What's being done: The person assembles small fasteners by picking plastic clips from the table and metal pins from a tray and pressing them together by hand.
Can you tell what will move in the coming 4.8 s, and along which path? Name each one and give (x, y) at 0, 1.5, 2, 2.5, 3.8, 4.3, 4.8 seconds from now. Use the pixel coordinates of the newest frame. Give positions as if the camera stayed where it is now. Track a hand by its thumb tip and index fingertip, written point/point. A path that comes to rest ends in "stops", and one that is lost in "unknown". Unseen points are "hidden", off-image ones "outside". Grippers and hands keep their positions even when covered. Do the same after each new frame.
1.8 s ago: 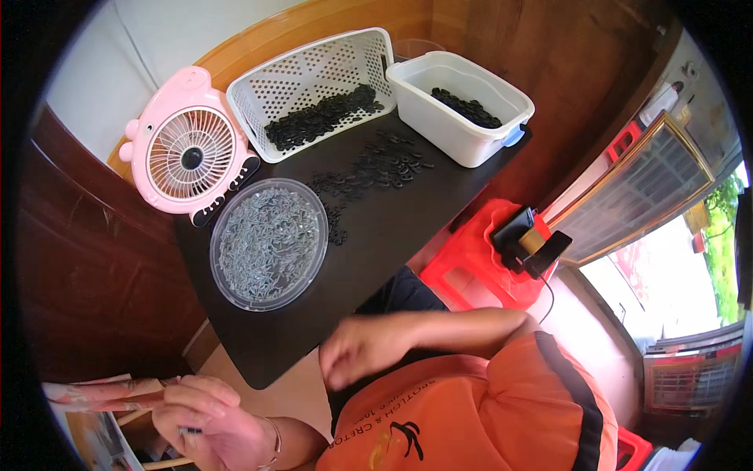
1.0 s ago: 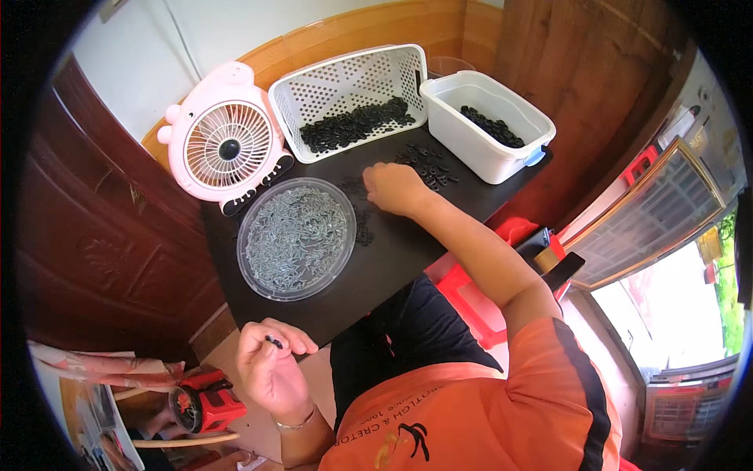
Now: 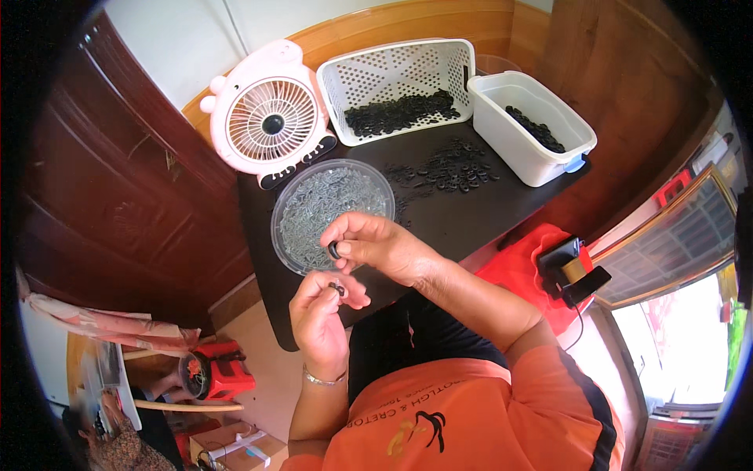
black plastic clip with metal pin: (338, 288) (316, 296) (325, 287) (329, 286) (330, 286) stops
black plastic clip: (334, 250) (326, 292) (330, 269) (330, 274) (331, 275) (333, 276) (336, 283)
left hand: (329, 290)/(343, 293) (305, 295)/(316, 300) (320, 288)/(328, 294) (326, 292)/(332, 297) (330, 291)/(334, 301) stops
right hand: (336, 250)/(323, 244) (335, 294)/(323, 290) (337, 267)/(328, 262) (338, 274)/(332, 268) (340, 275)/(335, 271) (342, 277)/(337, 274) (345, 285)/(340, 282)

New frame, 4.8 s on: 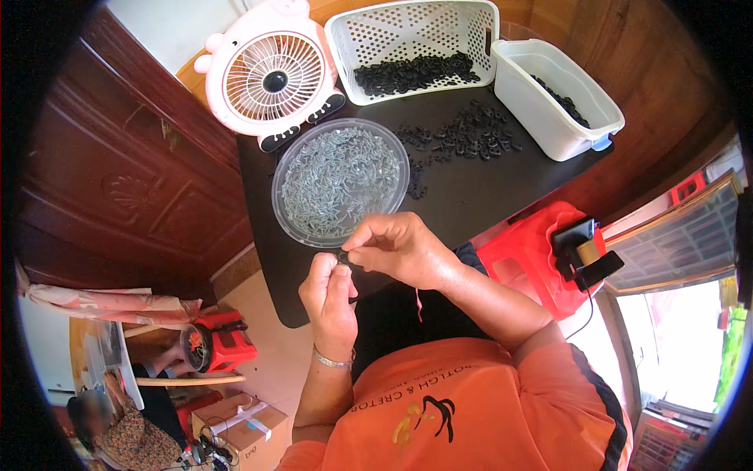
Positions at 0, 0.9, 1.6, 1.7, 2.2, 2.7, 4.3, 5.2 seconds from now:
black plastic clip: (344, 256) (350, 256) (353, 272) hidden hidden hidden hidden hidden
left hand: (341, 265)/(345, 276) (342, 261)/(342, 281) (337, 267)/(346, 283) (339, 267)/(348, 286) (343, 263)/(362, 269) (329, 266)/(344, 277) (357, 272)/(365, 286) (326, 272)/(337, 282)
right hand: (353, 258)/(348, 254) (354, 276)/(348, 247) (353, 286)/(345, 259) (357, 287)/(354, 267) (381, 252)/(382, 242) (499, 81)/(501, 73) (375, 281)/(355, 271) (350, 194)/(353, 190)

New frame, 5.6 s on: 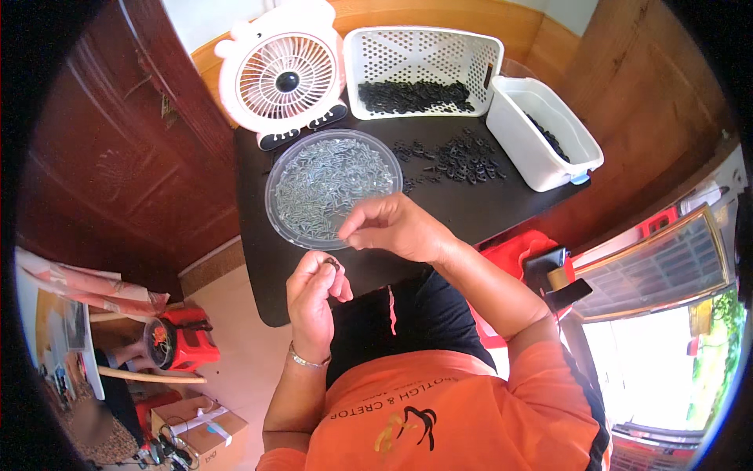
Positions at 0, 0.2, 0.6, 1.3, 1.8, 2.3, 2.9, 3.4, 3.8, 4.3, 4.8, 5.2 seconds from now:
black plastic clip: (331, 263) (338, 260) (346, 263) (352, 271) (342, 269) (313, 267) (323, 266) (334, 259) (338, 253) stops
small metal pin: hidden (347, 247) (352, 258) (356, 266) (346, 267) (317, 263) (327, 261) (338, 254) (344, 250) hidden hidden hidden
black plastic clip: hidden hidden hidden hidden hidden hidden hidden (407, 169) (361, 225) (346, 245) (349, 250) (344, 253)
left hand: (328, 264)/(340, 272) (337, 260)/(344, 271) (342, 262)/(347, 277) (353, 273)/(353, 284) (338, 270)/(345, 281) (309, 269)/(317, 276) (317, 271)/(322, 278) (328, 261)/(337, 267) (334, 255)/(345, 258) (334, 258)/(343, 266) stops
right hand: (351, 242)/(344, 236) (360, 256)/(354, 248) (362, 264)/(359, 258) (366, 272)/(364, 265) (360, 262)/(355, 252) (435, 152)/(436, 143) (437, 146)/(433, 137) (414, 175)/(404, 162) (372, 229)/(356, 214) (356, 250)/(344, 240) (358, 256)/(348, 247) (355, 259)/(346, 246)

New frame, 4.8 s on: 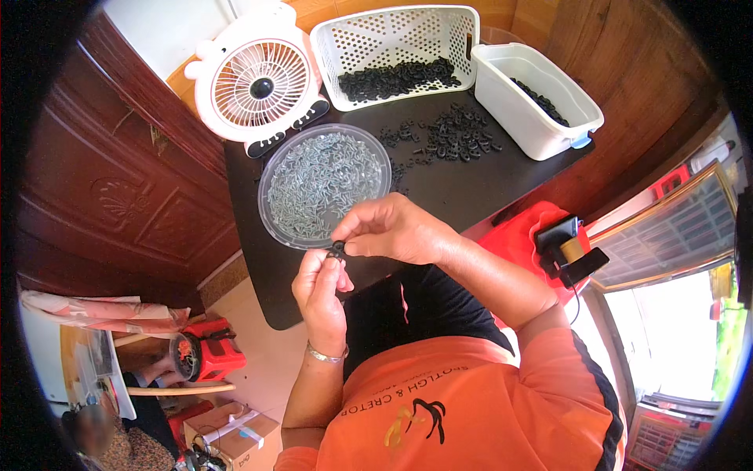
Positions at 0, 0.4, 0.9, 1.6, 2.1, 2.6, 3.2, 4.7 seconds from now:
black plastic clip: (334, 256) (332, 256) (338, 250) (348, 263) hidden hidden hidden hidden
black plastic clip: (339, 247) (335, 251) (344, 250) (351, 263) hidden hidden hidden hidden
left hand: (331, 259)/(339, 265) (331, 258)/(341, 265) (333, 258)/(342, 259) (334, 261)/(343, 276) (343, 247)/(363, 250) (330, 255)/(350, 254) (330, 258)/(351, 260) (307, 277)/(317, 279)
right hand: (349, 253)/(338, 245) (346, 255)/(336, 243) (349, 264)/(338, 241) (351, 277)/(347, 257) (407, 195)/(409, 173) (441, 120)/(441, 114) (412, 141)/(415, 135) (335, 205)/(336, 203)

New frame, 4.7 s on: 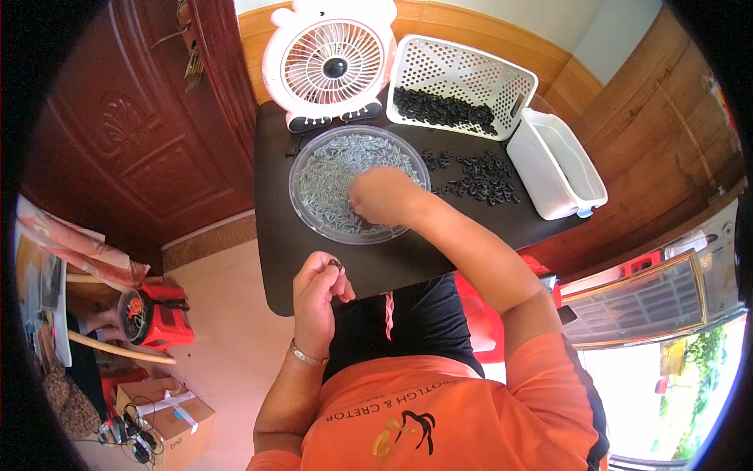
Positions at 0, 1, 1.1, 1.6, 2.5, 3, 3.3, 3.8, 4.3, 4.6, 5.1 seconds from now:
black plastic clip: (335, 263) (340, 265) (340, 264) (347, 265) (362, 266) (366, 265) (368, 266) (368, 267) (369, 266) (370, 267) (361, 254)
small metal pin: hidden hidden hidden hidden (372, 232) (371, 259) (371, 261) hidden hidden hidden hidden
right hand: (365, 205)/(365, 204) (366, 211)/(364, 204) (362, 214)/(361, 208) (366, 205)/(362, 202) (377, 237)/(379, 253) (380, 251)/(380, 265) (377, 252)/(381, 263) (373, 256)/(378, 267) (376, 257)/(377, 268) (373, 262)/(378, 267) (377, 269)/(389, 273)

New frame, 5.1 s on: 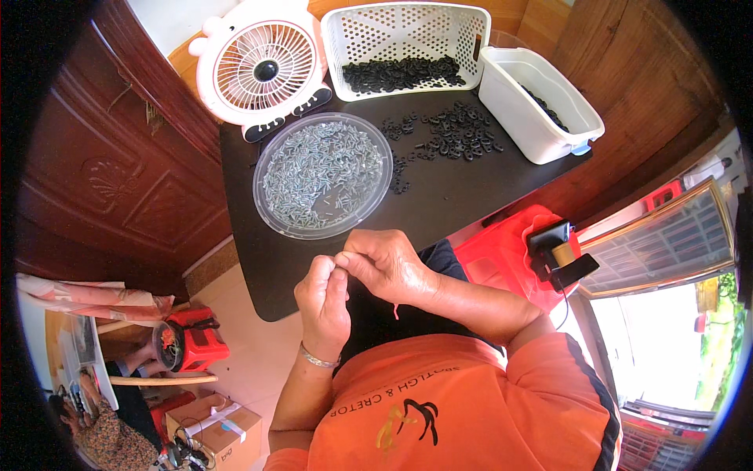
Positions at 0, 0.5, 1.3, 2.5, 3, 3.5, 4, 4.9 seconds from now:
black plastic clip: (301, 255) (242, 246) hidden hidden hidden (234, 268) (277, 260) (315, 249)
small metal pin: hidden hidden hidden hidden hidden (228, 262) (273, 253) (318, 243)
left hand: (340, 265)/(341, 275) (230, 250)/(249, 254) unknown
right hand: (342, 260)/(357, 261) (350, 311)/(352, 311) (140, 320)/(150, 328) (134, 345)/(145, 352) (253, 355)/(269, 361) (422, 144)/(419, 138) (413, 156)/(412, 150) (396, 186)/(401, 173)

